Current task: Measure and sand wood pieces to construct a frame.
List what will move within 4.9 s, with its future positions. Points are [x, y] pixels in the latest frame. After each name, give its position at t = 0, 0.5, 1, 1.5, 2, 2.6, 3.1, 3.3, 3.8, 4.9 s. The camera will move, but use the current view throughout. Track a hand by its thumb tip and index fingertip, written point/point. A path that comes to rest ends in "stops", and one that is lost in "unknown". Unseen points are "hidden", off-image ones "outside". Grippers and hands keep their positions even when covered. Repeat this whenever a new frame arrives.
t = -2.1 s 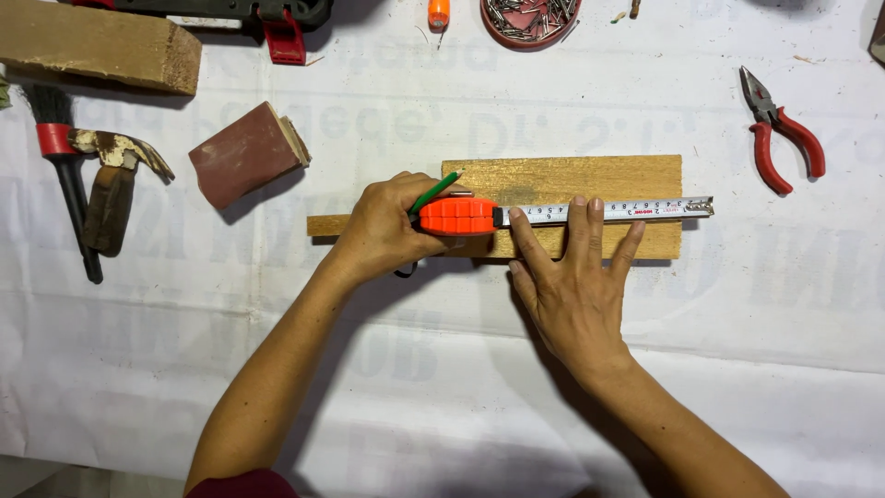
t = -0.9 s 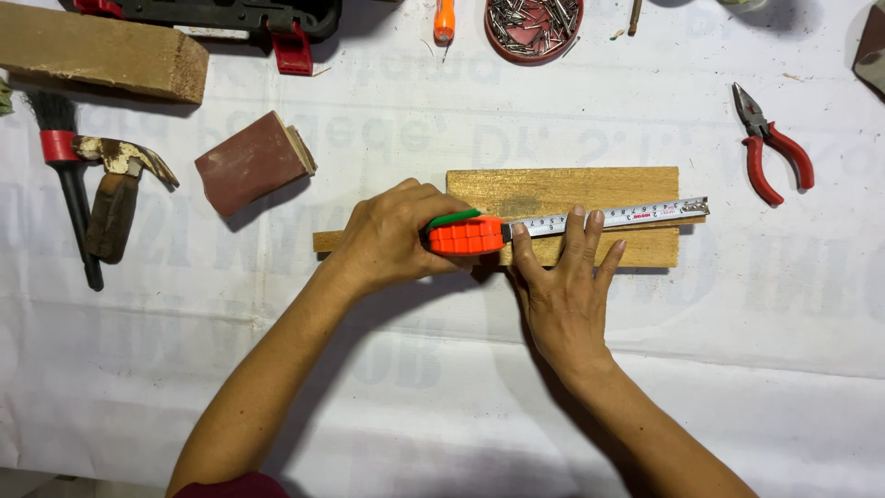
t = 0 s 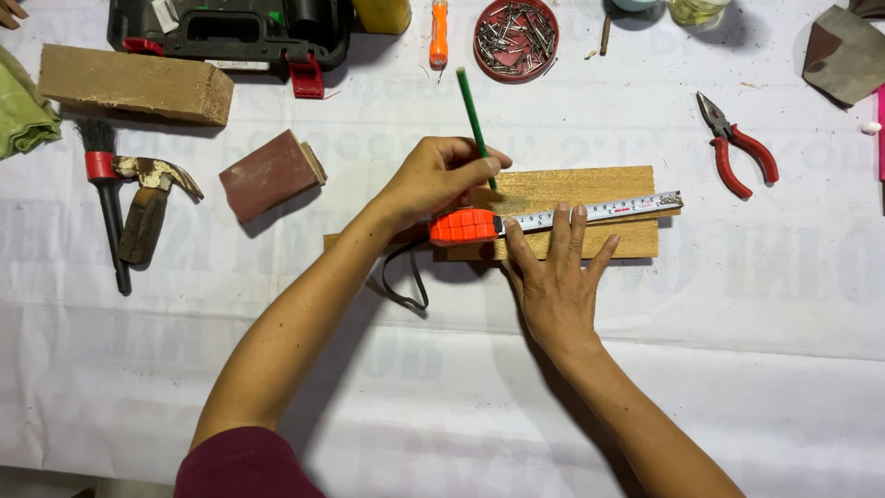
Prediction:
green pencil: [476, 127] [468, 156] [472, 163] [482, 165] [462, 158] [474, 157] [469, 153] [475, 157] [474, 160] [440, 221]
left hand: [492, 161]/[502, 164] [491, 185]/[487, 189] [489, 195]/[489, 196] [494, 202]/[490, 198] [486, 188]/[482, 188] [503, 192]/[482, 194] [500, 182]/[480, 186] [503, 193]/[480, 192] [503, 189]/[483, 191] [464, 253]/[466, 207]
right hand: [504, 267]/[508, 223] [507, 262]/[507, 221] [507, 263]/[509, 222] [506, 263]/[506, 223] [509, 262]/[508, 223] [505, 261]/[506, 218] [507, 259]/[506, 218] [506, 261]/[506, 217] [508, 259]/[508, 219] [518, 252]/[519, 216]

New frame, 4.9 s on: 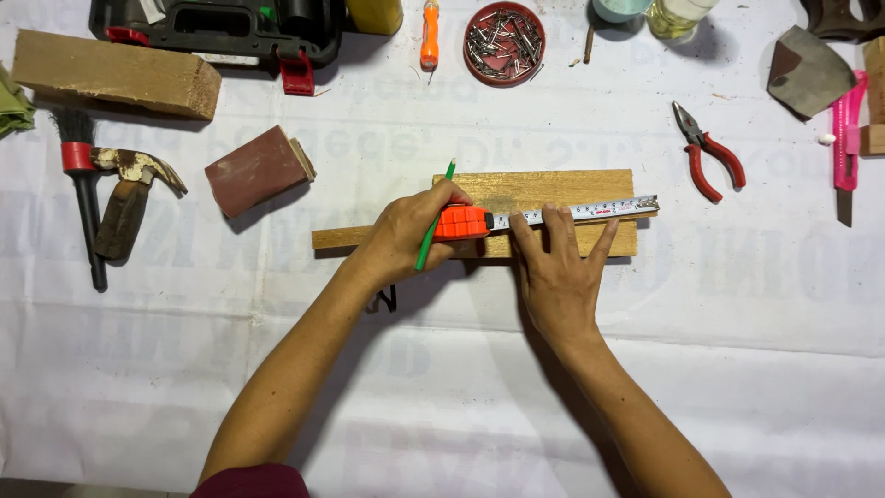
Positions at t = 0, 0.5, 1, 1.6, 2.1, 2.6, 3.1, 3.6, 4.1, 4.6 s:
orange tape measure: [460, 221] [477, 234] [528, 274] [626, 304] [826, 236] outside outside outside hidden hidden
green pencil: [436, 217] [450, 225] [494, 261] [587, 289] [764, 213] [834, 109] [819, 116] [665, 175] [344, 246] [154, 234]
left hand: [459, 249]/[462, 204] [464, 255]/[476, 211] [533, 288]/[528, 238] [613, 321]/[620, 267] [788, 258]/[800, 178] [847, 149]/[865, 75] [841, 157]/[832, 81] [668, 186]/[686, 133] [389, 274]/[363, 215] [183, 259]/[157, 239]
right hand: [509, 250]/[511, 215] [547, 232]/[544, 223] [591, 257]/[579, 244] [625, 296]/[630, 257] [787, 238]/[788, 203] [875, 119]/[871, 94] [853, 116]/[856, 101] [710, 179]/[708, 136] [382, 289]/[362, 233] [186, 275]/[147, 230]

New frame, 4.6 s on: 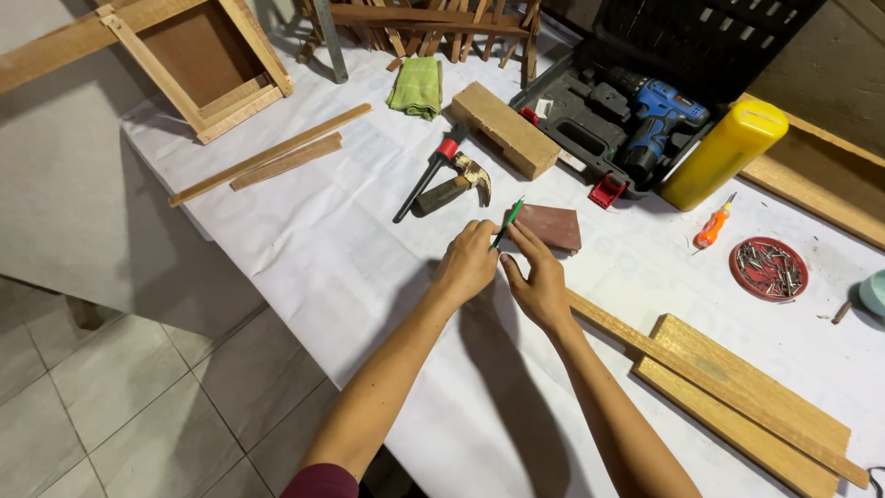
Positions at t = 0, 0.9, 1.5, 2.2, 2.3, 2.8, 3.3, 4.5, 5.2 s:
green pencil: [509, 224] [489, 207] stops
long wooden strip: [705, 380] [705, 380] [705, 380] [705, 380] [705, 380] [705, 380] [705, 380] [705, 380] [692, 356]
short wooden strip: [288, 162] [288, 162] [288, 162] [314, 130] [318, 129] [334, 129] [438, 155] [680, 416] [686, 358]
left hand: [495, 247]/[497, 227] [468, 227]/[472, 219] [395, 207]/[395, 193] [324, 152]/[319, 131] [322, 150]/[321, 134] [341, 145]/[339, 140] [437, 179]/[444, 163] [675, 423]/[692, 391] [694, 372]/[697, 342]
right hand: [502, 257]/[510, 220] [484, 243]/[475, 212] [402, 213]/[389, 190] [347, 153]/[338, 117] [350, 150]/[342, 118] [363, 144]/[353, 110] [450, 167]/[479, 118] [689, 423]/[723, 400] [745, 397]/[758, 381]

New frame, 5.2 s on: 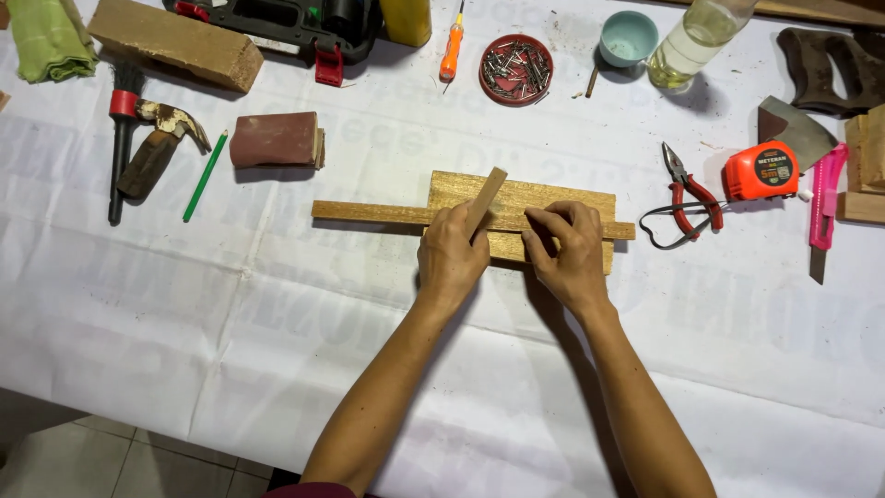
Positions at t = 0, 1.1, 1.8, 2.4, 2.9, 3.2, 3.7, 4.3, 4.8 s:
long wooden strip: [473, 220] [502, 197] [495, 202] stops
short wooden strip: [467, 225] [482, 244] [468, 257] [479, 266] stops
left hand: [481, 235]/[472, 203] [481, 229]/[481, 196] [467, 238]/[455, 204] [353, 216]/[346, 185] [490, 82]/[504, 67] [483, 72]/[488, 63] [488, 77]/[505, 75] [505, 63]/[517, 58] [519, 69]/[512, 62]
right hand: [526, 234]/[532, 212] [517, 222]/[524, 198] [490, 231]/[494, 203] [364, 218]/[351, 186] [536, 100]/[519, 63] [541, 84]/[531, 59] [545, 93]/[524, 71] [555, 91]/[536, 67] [552, 92]/[536, 69]

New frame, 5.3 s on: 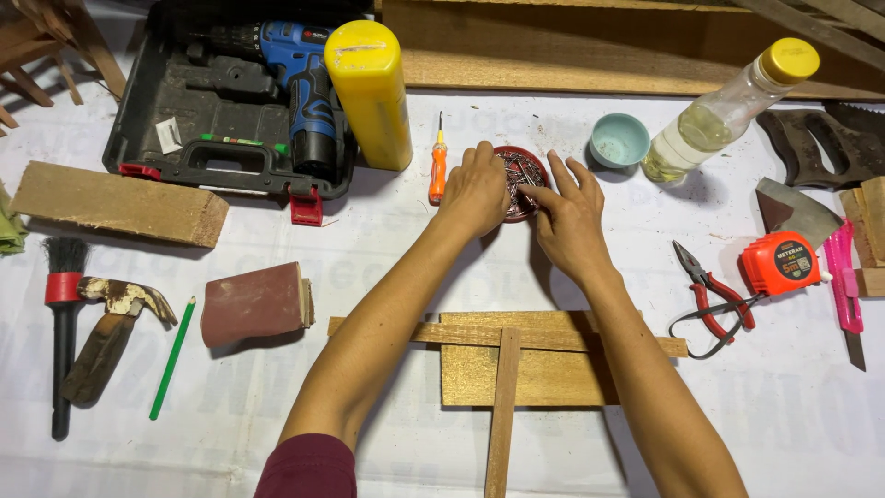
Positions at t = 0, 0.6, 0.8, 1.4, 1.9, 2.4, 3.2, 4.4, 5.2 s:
short wooden strip: [502, 414] [502, 414] [502, 414] [502, 414] [502, 414] [502, 414] [502, 414] [502, 414] [504, 459]
worn claw hammer: [111, 332] [111, 332] [111, 332] [111, 332] [111, 332] [111, 332] [106, 338] [309, 421] [487, 394]
small metal nail: hidden hidden [511, 176] [407, 270] [250, 406] [152, 460] hidden [333, 443] hidden
left hand: [500, 193]/[493, 177] [506, 178]/[499, 174] [504, 179]/[498, 166] [407, 282]/[404, 264] [247, 423]/[246, 407] [139, 478]/[138, 460] [120, 347]/[93, 338] [321, 434]/[298, 426] [528, 405]/[487, 396]
right hand: [542, 211]/[522, 188] [522, 203]/[514, 176] [519, 198]/[511, 175] [416, 274]/[419, 267] [265, 400]/[272, 388] [168, 451]/[177, 441] [111, 371]/[123, 363] [340, 458]/[338, 441] [572, 415]/[571, 408]

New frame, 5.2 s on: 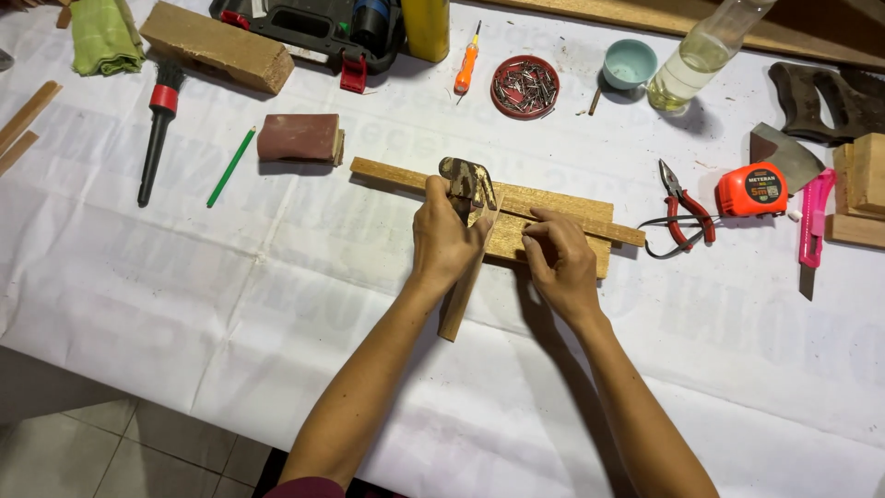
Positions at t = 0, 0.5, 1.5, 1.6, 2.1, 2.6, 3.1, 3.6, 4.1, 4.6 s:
short wooden strip: [467, 275] [479, 261] [481, 264] [481, 263] [476, 264] [474, 263] [474, 261] [476, 263] stops
worn claw hammer: [460, 201] [486, 187] [487, 182] [487, 182] [484, 182] [485, 182] [487, 181] [490, 183] [483, 194] [488, 183]
left hand: [491, 213]/[457, 191] [502, 209]/[476, 180] [504, 201]/[478, 173] [505, 200]/[480, 173] [499, 197]/[474, 175] [502, 197]/[474, 178] [502, 198]/[476, 178] [503, 200]/[479, 179] [502, 206]/[475, 185] [508, 188]/[487, 183]
right hand: [528, 238]/[529, 234] [522, 219]/[522, 218] [523, 217]/[523, 217] [522, 218]/[522, 217] [515, 184]/[514, 179] [507, 191]/[510, 189] [506, 188]/[509, 185] [509, 191]/[516, 188] stops

